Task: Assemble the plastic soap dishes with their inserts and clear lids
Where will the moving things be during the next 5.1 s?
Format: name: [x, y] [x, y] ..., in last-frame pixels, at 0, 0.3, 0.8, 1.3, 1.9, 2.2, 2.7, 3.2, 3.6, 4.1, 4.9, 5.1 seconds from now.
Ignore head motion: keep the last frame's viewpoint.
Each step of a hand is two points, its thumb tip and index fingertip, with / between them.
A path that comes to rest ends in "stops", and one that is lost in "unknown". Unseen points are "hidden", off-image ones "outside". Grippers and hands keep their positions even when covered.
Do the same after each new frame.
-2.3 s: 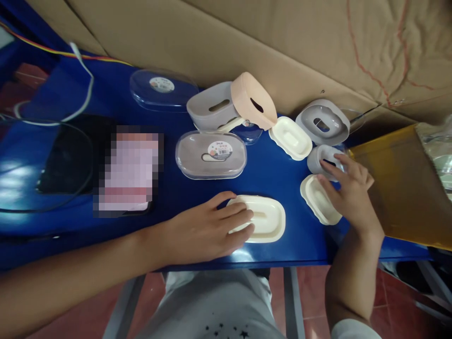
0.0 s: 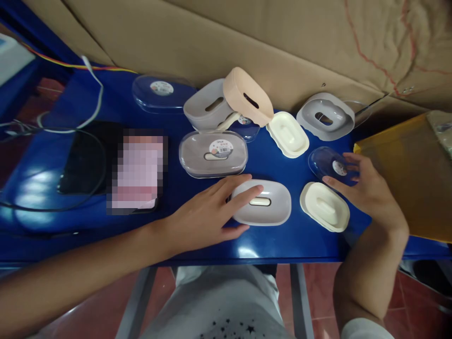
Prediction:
cream soap dish insert: [260, 202] [261, 200] [259, 201] [258, 200] [354, 187] stops
grey slotted soap dish: [261, 202] [262, 204] [264, 203] [263, 203] [354, 188] stops
clear lid with sticker: [331, 166] [269, 200] [265, 201] [264, 200] [363, 186] stops
cream soap dish insert: [325, 206] [325, 206] [325, 206] [325, 206] [352, 213] [290, 193] [264, 197] [264, 195] [252, 206] [262, 193] stops
grey slotted soap dish: [326, 116] [326, 116] [326, 116] [326, 116] [326, 116] [326, 116] [332, 127] [323, 141] [267, 188] [261, 194] [266, 195] [265, 193]
clear lid with sticker: hidden hidden hidden hidden hidden hidden [360, 120] [360, 120] [360, 120] [360, 120] [342, 135] [288, 183]
left hand: [244, 218]/[261, 191] [248, 223]/[261, 180] [247, 222]/[261, 183] [247, 220]/[261, 185] [244, 208]/[258, 189] [246, 222]/[263, 206] [245, 217]/[258, 203] [243, 209]/[255, 189] [243, 208]/[255, 185] [245, 218]/[254, 195] [243, 214]/[256, 193] [245, 213]/[255, 173]
right hand: [324, 178]/[344, 153] [282, 226]/[281, 184] [267, 228]/[264, 191] [268, 225]/[263, 185] [341, 203]/[351, 183] [305, 217]/[301, 190] [332, 141]/[347, 122] [323, 167]/[331, 148] [274, 217]/[263, 205] [282, 202]/[271, 193] [334, 137]/[336, 138] [287, 186]/[284, 185]

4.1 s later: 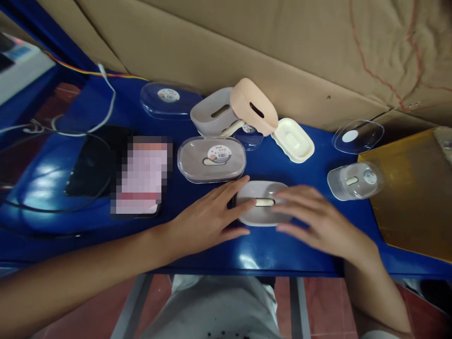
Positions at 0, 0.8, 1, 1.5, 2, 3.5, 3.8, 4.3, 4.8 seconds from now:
cream soap dish insert: [263, 202] [269, 205] [267, 204] [259, 204] hidden hidden hidden hidden [344, 160]
grey slotted soap dish: [263, 203] [268, 205] [267, 203] [263, 205] [259, 203] [259, 205] [260, 203] [286, 190] [345, 161]
clear lid with sticker: [358, 137] [346, 148] [291, 197] [266, 202] [260, 200] [260, 202] [261, 200] [290, 187] [352, 156]
left hand: [245, 226]/[256, 203] [244, 222]/[258, 202] [246, 221]/[257, 182] [248, 225]/[259, 187] [243, 220]/[260, 186] [241, 220]/[260, 185] [241, 219]/[261, 183] [243, 218]/[258, 185] [242, 215]/[258, 194]
right hand: [284, 212]/[273, 202] [337, 149]/[339, 149] [289, 197]/[286, 196] [269, 230]/[259, 223] [263, 224]/[249, 206] [265, 227]/[249, 209] [266, 228]/[251, 202] [300, 207]/[285, 188] [287, 179]/[282, 157]

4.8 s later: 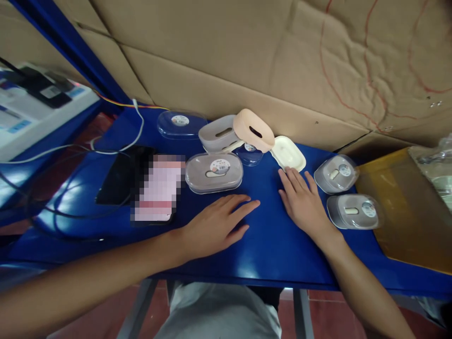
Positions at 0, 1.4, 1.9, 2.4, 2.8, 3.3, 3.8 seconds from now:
cream soap dish insert: [288, 153] [284, 190] [266, 199] [260, 220] [259, 219] [255, 209] [259, 211]
clear lid with sticker: [249, 153] [258, 231] [266, 229] [262, 220] [261, 216] [257, 207] [295, 184]
left hand: [245, 224]/[259, 204] [244, 249]/[264, 229] [251, 249]/[266, 227] [250, 240]/[268, 216] [248, 235]/[264, 214] [246, 224]/[263, 203] [245, 227]/[248, 221]
right hand: [285, 191]/[279, 171] [292, 210]/[280, 198] [292, 203]/[275, 195] [277, 211]/[266, 187] [267, 239]/[259, 200] [262, 233]/[259, 194] [293, 194]/[294, 168]

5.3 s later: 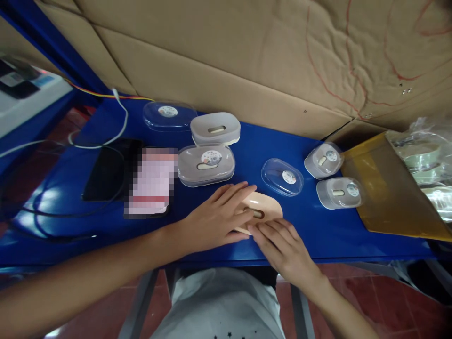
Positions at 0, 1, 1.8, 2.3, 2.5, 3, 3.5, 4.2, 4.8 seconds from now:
cream soap dish insert: hidden [249, 194] [290, 150] [292, 146] stops
peach slotted soap dish: [258, 212] [253, 196] [289, 148] [293, 145] stops
clear lid with sticker: [282, 177] [256, 196] [295, 144] [297, 141] stops
grey slotted soap dish: [215, 129] [215, 129] [215, 129] [246, 144] [263, 187] [270, 184] [263, 204] [279, 189] [272, 164]
cream soap dish insert: [217, 131] [217, 131] [217, 131] [247, 147] [263, 187] [272, 196] [268, 220] [262, 211] [270, 234]
left hand: [246, 232]/[253, 211] [242, 208]/[255, 181] [244, 210]/[253, 191] [239, 202]/[247, 189] [242, 208]/[252, 192] [246, 214]/[260, 198] [240, 209]/[255, 207] [242, 216]/[248, 218] [246, 238]/[251, 235]
right hand: [264, 239]/[248, 226] [263, 216]/[255, 190] [290, 167]/[279, 148] [248, 163]/[247, 153] [273, 202]/[268, 191] [283, 185]/[280, 194] [275, 197]/[273, 207] [288, 191]/[274, 183] [277, 184]/[267, 169]

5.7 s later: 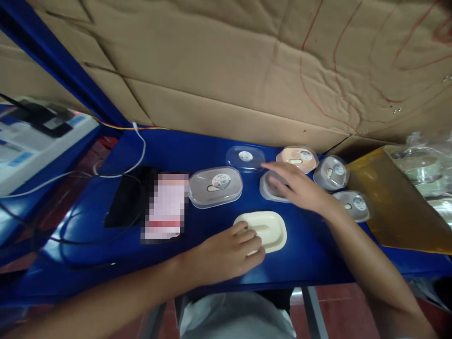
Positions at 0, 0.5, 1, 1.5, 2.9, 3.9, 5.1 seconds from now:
grey slotted soap dish: [277, 186] [289, 201] [279, 233] [276, 228] [275, 212] [271, 213] [271, 220]
cream soap dish insert: [261, 232] [277, 231] [274, 211] [275, 226] [274, 212] [271, 213] [271, 220]
clear lid with sticker: [246, 158] [246, 158] [246, 158] [246, 158] [246, 158] [246, 158] [260, 173]
left hand: [254, 253]/[259, 253] [264, 251]/[271, 225] [267, 267]/[267, 239] [262, 254]/[265, 238] [255, 237]/[268, 235] [255, 237]/[266, 235] [257, 242]/[268, 235]
right hand: [269, 183]/[257, 169] [291, 227]/[278, 217] [296, 258]/[284, 217] [295, 244]/[281, 221] [291, 233]/[277, 215] [293, 231]/[281, 228] [267, 190]/[263, 175]

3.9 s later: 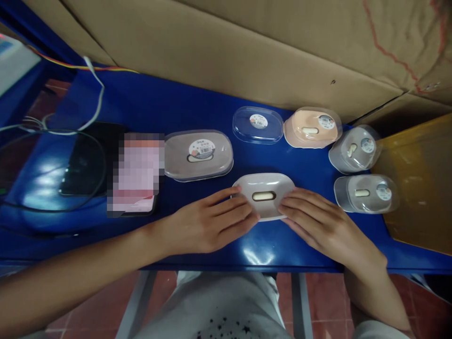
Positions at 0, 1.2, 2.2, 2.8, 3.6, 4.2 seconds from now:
grey slotted soap dish: [264, 196] [262, 203] [264, 207] [265, 206] [262, 190] [250, 118]
cream soap dish insert: [263, 196] [263, 203] hidden hidden hidden [250, 119]
clear lid with sticker: [258, 124] [261, 143] [263, 204] [264, 205] [263, 183] [250, 107]
grey soap dish with clear lid: [198, 155] [198, 155] [198, 155] [198, 155] [198, 155] [205, 147]
left hand: [241, 221]/[256, 220] [243, 227]/[257, 222] [245, 231]/[258, 231] [244, 231]/[251, 233] [246, 207]/[251, 209] [196, 161]/[198, 149]
right hand: [291, 218]/[276, 213] [266, 164]/[263, 145] [287, 230]/[279, 217] [286, 224]/[280, 218] [273, 211]/[268, 206] [275, 140]/[276, 110]

